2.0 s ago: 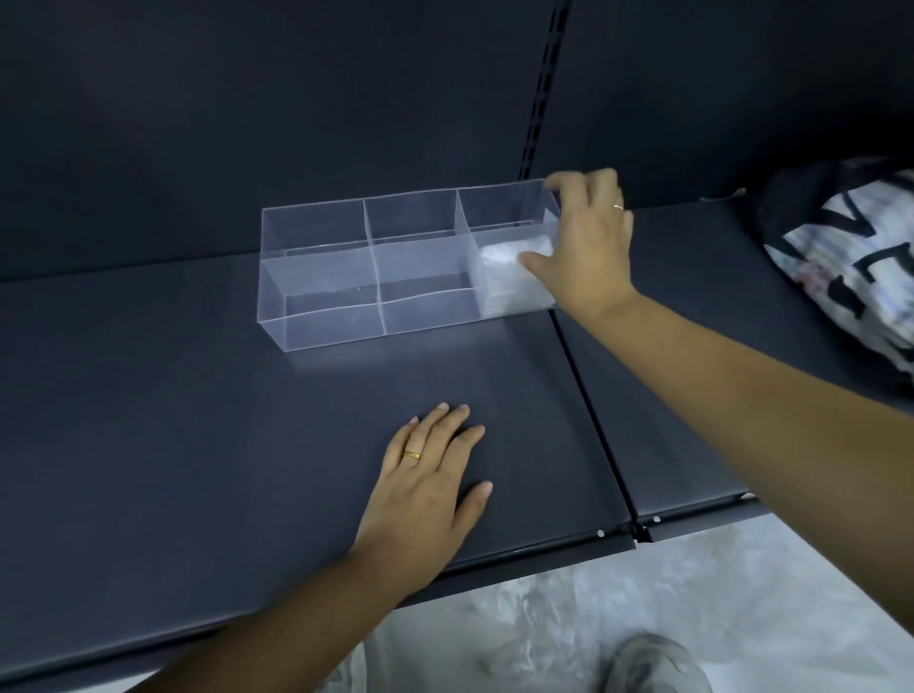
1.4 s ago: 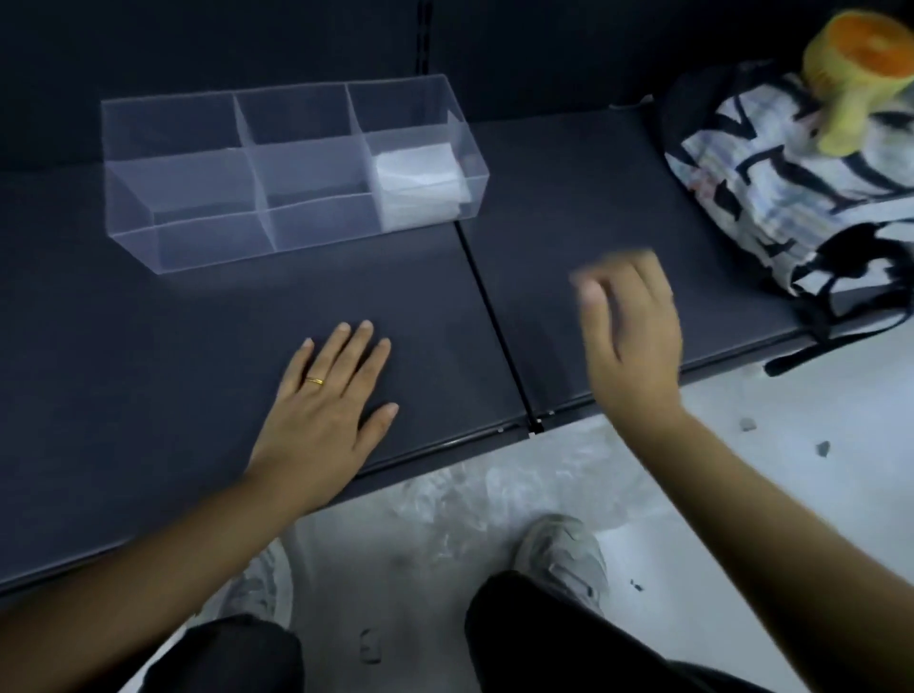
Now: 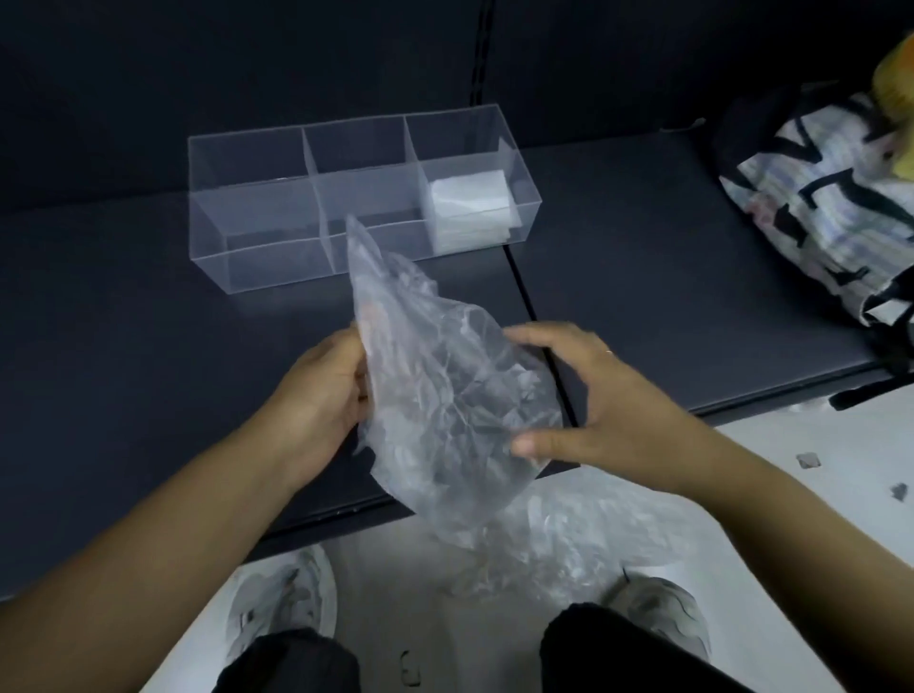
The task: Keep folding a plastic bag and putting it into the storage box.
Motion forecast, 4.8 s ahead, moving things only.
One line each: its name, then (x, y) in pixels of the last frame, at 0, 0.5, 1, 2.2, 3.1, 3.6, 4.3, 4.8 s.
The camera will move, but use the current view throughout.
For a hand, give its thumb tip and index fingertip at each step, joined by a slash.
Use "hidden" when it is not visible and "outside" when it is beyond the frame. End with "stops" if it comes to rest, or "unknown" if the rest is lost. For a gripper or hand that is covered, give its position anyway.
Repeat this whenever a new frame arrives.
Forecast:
translucent plastic bag: (446, 393) (473, 342) (458, 338) (407, 394) (420, 355) (415, 350) (415, 355) (419, 357)
left hand: (393, 317)/(421, 339) (342, 324)/(314, 310) (408, 407)/(402, 401) (329, 292)/(334, 308) (320, 370)/(331, 393) (342, 407)/(340, 423) (325, 420)/(325, 431) (325, 421)/(325, 429)
right hand: (508, 445)/(497, 354) (635, 332)/(648, 323) (501, 350)/(510, 351) (631, 329)/(631, 337) (549, 451)/(546, 368) (583, 343)/(599, 362) (575, 311)/(575, 329) (615, 347)/(593, 306)

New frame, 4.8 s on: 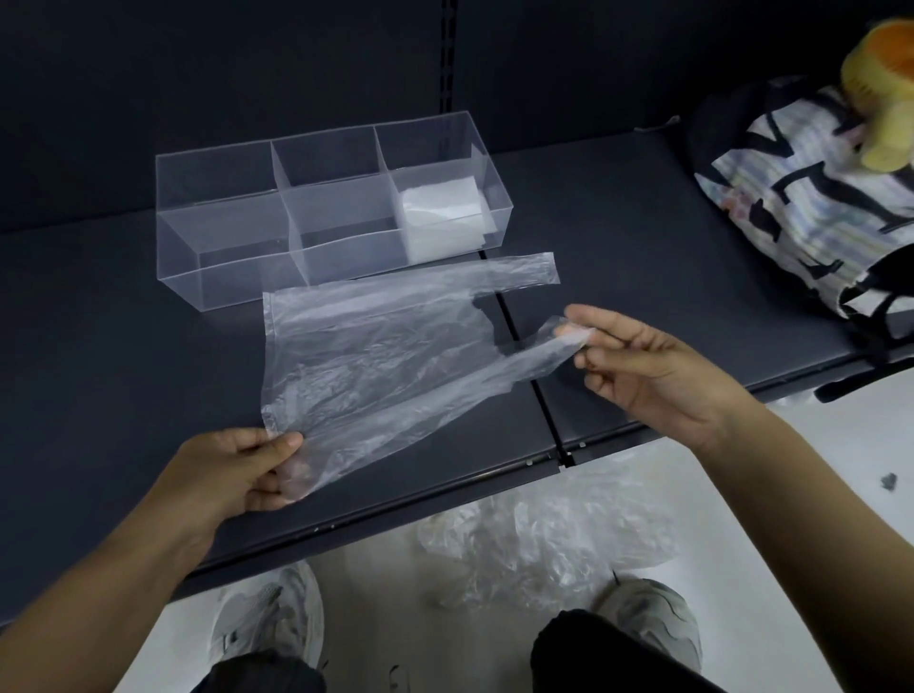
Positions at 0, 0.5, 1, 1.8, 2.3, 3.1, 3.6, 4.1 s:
translucent plastic bag: (393, 369) (393, 367) (392, 376) (398, 385) (407, 386) (380, 385) (387, 366) (405, 365)
left hand: (301, 437)/(302, 445) (301, 438)/(303, 445) (307, 447)/(292, 443) (356, 444)/(318, 376) (360, 536)/(379, 504) (255, 378)/(266, 382) (256, 337)/(247, 342) (316, 418)/(300, 370)
right hand: (588, 351)/(565, 311) (577, 335)/(572, 331) (660, 359)/(659, 369) (528, 353)/(554, 299) (378, 547)/(367, 467) (578, 359)/(575, 370) (535, 294)/(553, 317) (302, 397)/(290, 346)

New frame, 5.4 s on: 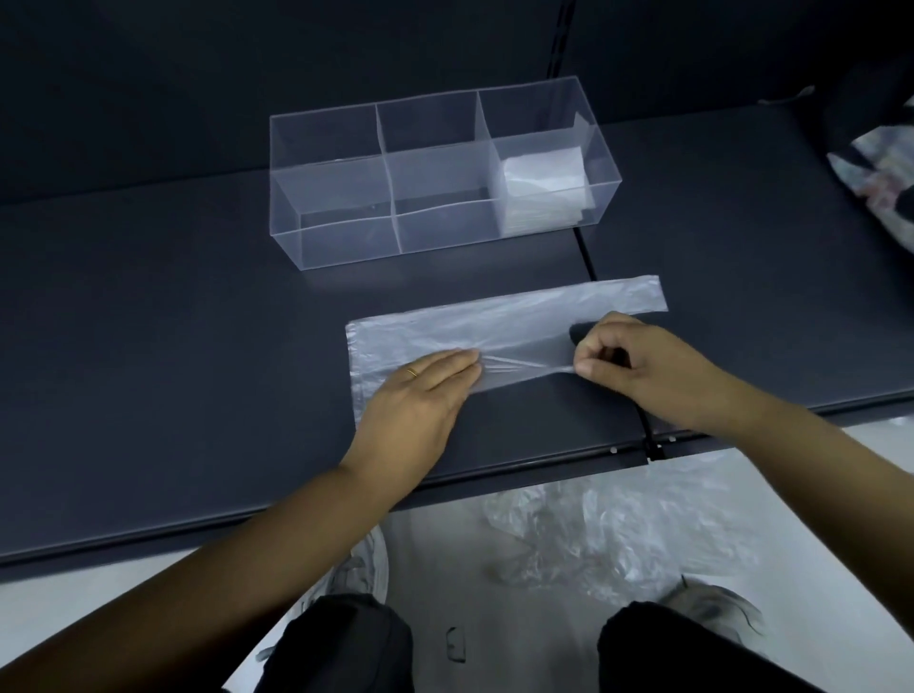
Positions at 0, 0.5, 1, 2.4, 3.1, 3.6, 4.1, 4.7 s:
translucent plastic bag: (486, 340) (479, 337) (474, 335) (496, 337) (508, 369) (501, 373) (512, 379) (508, 352)
left hand: (456, 401)/(469, 370) (422, 384)/(435, 372) (364, 340)/(374, 320) (473, 413)/(449, 346) (590, 379)/(616, 353) (461, 320)/(477, 329) (468, 330)/(468, 305) (526, 377)/(535, 378)
right hand: (572, 367)/(577, 371) (548, 344)/(543, 353) (546, 303)/(552, 322) (660, 315)/(662, 324) (690, 317)/(635, 320) (560, 389)/(558, 389) (565, 399)/(569, 387) (584, 376)/(570, 309)

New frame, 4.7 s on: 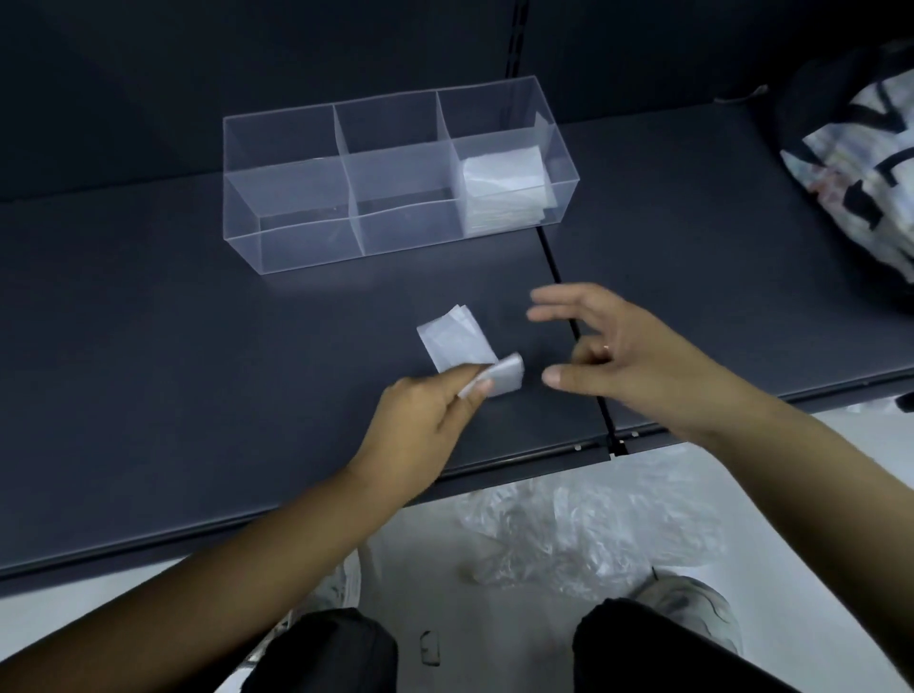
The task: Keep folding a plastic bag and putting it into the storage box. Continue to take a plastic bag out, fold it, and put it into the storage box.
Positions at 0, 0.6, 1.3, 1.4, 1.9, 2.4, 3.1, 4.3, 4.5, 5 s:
translucent plastic bag: (468, 353) (464, 354) (467, 350) (467, 351) (434, 365) (391, 189) (411, 215) stops
translucent plastic bag: hidden hidden hidden hidden hidden hidden hidden (554, 520) (562, 517) (595, 451)
left hand: (486, 377)/(498, 378) (416, 318)/(407, 298) (475, 376)/(427, 299) (476, 376)/(423, 300) (466, 373)/(377, 252) (354, 296)/(350, 306) (391, 402)/(389, 389) (455, 437)/(439, 371) (454, 438)/(438, 372) (610, 518)/(586, 371)
right hand: (542, 375)/(528, 308) (487, 355)/(494, 353) (511, 358)/(511, 357) (518, 351)/(511, 347) (464, 356)/(460, 342) (426, 179)/(445, 174) (446, 182)/(460, 161) (595, 503)/(600, 487) (616, 501)/(622, 504) (670, 377)/(654, 358)

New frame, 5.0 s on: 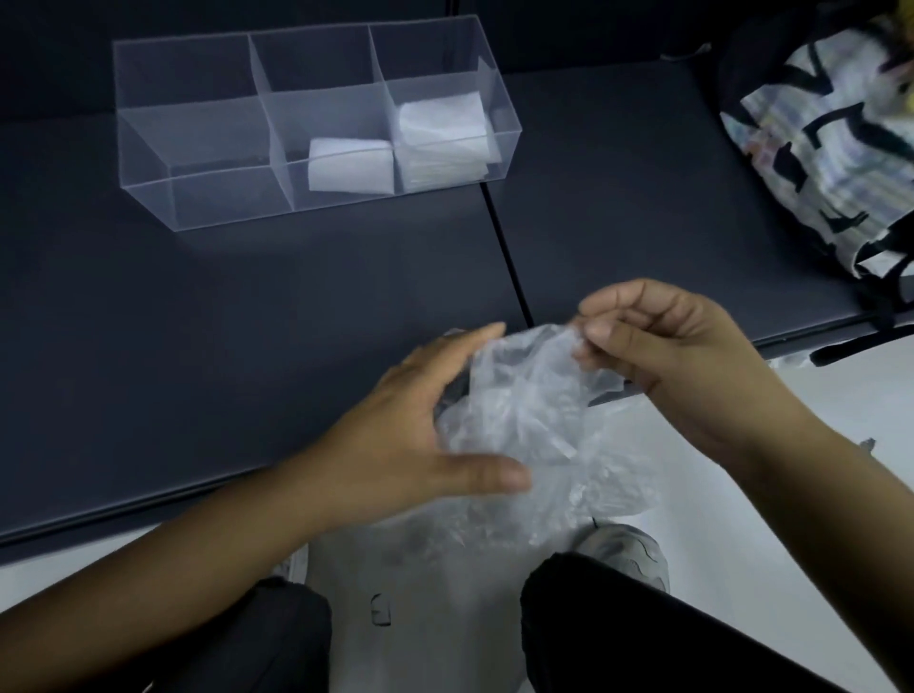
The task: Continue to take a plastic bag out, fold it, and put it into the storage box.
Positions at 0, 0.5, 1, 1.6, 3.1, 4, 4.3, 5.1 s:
translucent plastic bag: (528, 407) (455, 362) (420, 322) (457, 383) (381, 324) (400, 320) (406, 313) (417, 334)
left hand: (536, 470)/(520, 326) (465, 350)/(453, 317) (320, 241)/(331, 253) (333, 240)/(319, 226) (266, 217)/(274, 229) (311, 385)/(289, 335) (313, 387)/(287, 336) (326, 304)/(285, 236)
right hand: (601, 331)/(586, 311) (477, 358)/(478, 348) (575, 254)/(561, 259) (547, 186)/(530, 205) (594, 227)/(595, 214) (601, 363)/(599, 389) (642, 344)/(647, 374) (448, 259)/(470, 200)

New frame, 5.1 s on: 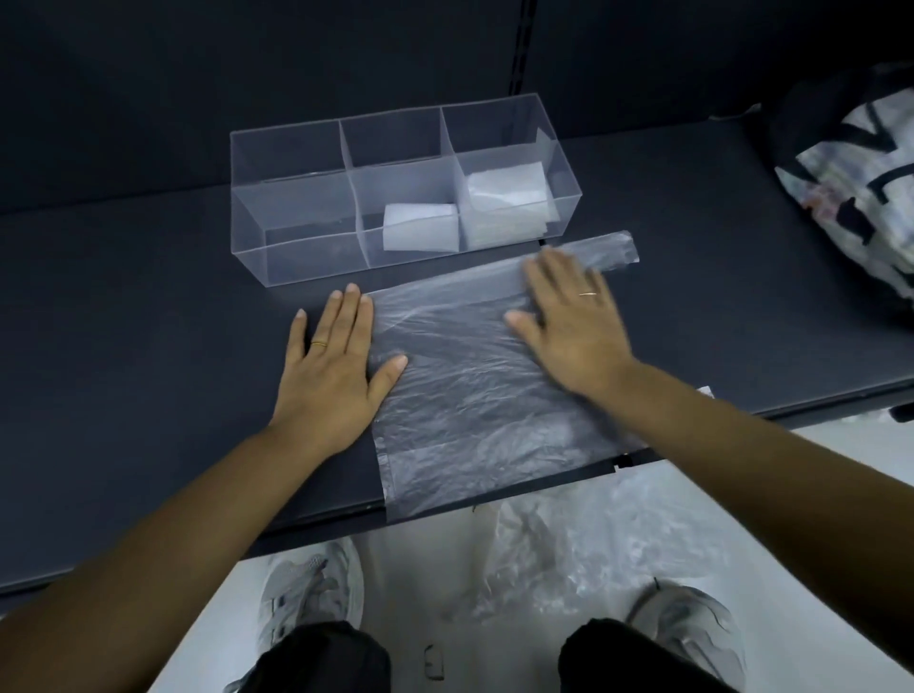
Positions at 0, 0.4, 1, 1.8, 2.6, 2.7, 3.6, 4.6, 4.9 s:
translucent plastic bag: (478, 383) (478, 375) (471, 368) (462, 352) (529, 384) (521, 386) (487, 354) (471, 359) (489, 359)
left hand: (398, 355)/(361, 292) (375, 338)/(348, 288) (435, 451)/(409, 381) (450, 448)/(451, 425) (427, 486)/(429, 409) (494, 502)/(487, 411) (376, 310)/(370, 335) (443, 406)/(401, 328) (434, 416)/(377, 321)
right hand: (509, 312)/(529, 257) (594, 287)/(622, 245) (659, 356)/(693, 314) (578, 408)/(586, 410) (657, 422)/(658, 432) (641, 420)/(643, 430) (654, 317)/(672, 340) (473, 367)/(482, 304) (581, 339)/(600, 278)

